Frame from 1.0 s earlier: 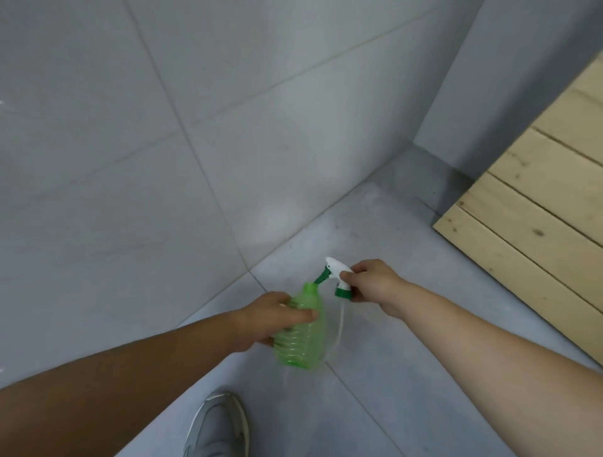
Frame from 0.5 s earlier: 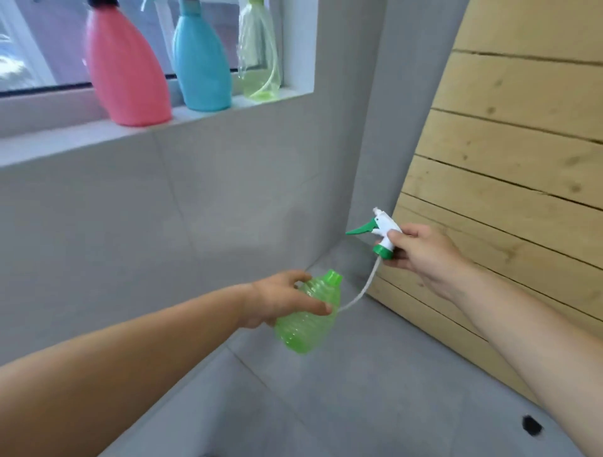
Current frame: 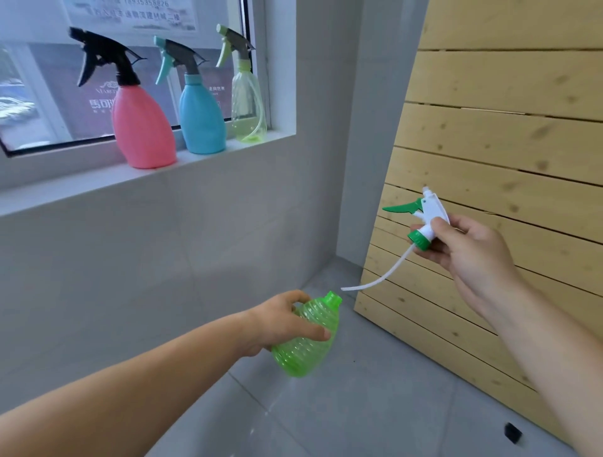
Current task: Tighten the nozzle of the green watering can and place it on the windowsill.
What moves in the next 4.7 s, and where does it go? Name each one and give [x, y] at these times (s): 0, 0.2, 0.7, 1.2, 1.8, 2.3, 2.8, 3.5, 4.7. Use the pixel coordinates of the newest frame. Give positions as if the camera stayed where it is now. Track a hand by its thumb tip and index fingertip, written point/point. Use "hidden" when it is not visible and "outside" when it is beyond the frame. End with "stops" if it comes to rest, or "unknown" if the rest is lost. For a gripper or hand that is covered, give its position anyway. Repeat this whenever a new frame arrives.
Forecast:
green ribbed spray bottle: [307, 337] [316, 339] [322, 337] [320, 338] [322, 338] [321, 336] [323, 340] [321, 337] [319, 315]
white and green spray nozzle: [430, 214] [408, 227] [350, 263] [346, 264] [345, 265] [343, 263] [344, 267] [343, 265] [336, 243]
left hand: [332, 336]/[319, 305] [339, 341]/[331, 316] [341, 328]/[335, 309] [339, 325]/[337, 312] [341, 320]/[338, 312] [339, 320]/[337, 308] [343, 321]/[339, 311] [340, 320]/[335, 308] [338, 293]/[334, 303]
right hand: [435, 222]/[424, 220] [413, 234]/[404, 233] [345, 278]/[343, 270] [340, 279]/[336, 270] [331, 276]/[335, 273] [336, 283]/[332, 274] [327, 278]/[331, 279] [330, 283]/[332, 278] [334, 262]/[325, 264]

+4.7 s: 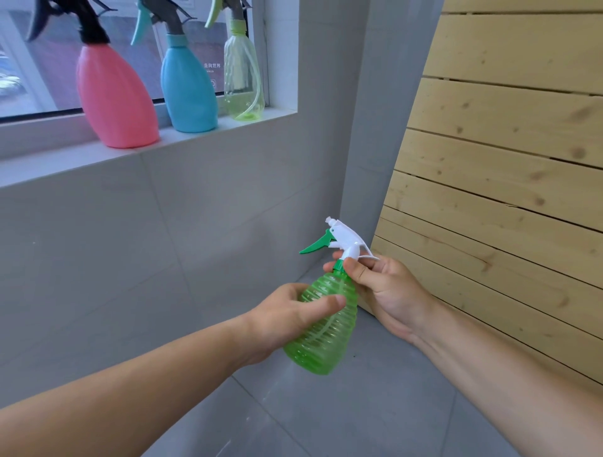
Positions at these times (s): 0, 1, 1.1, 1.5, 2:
green ribbed spray bottle: [324, 323] [69, 144] [7, 116] outside outside
white and green spray nozzle: [345, 240] [7, 7] outside outside outside
left hand: [347, 300]/[342, 309] [37, 124]/[57, 121] outside outside outside
right hand: [343, 263]/[331, 264] [72, 127]/[77, 77] [13, 93]/[25, 48] outside outside/[15, 67]

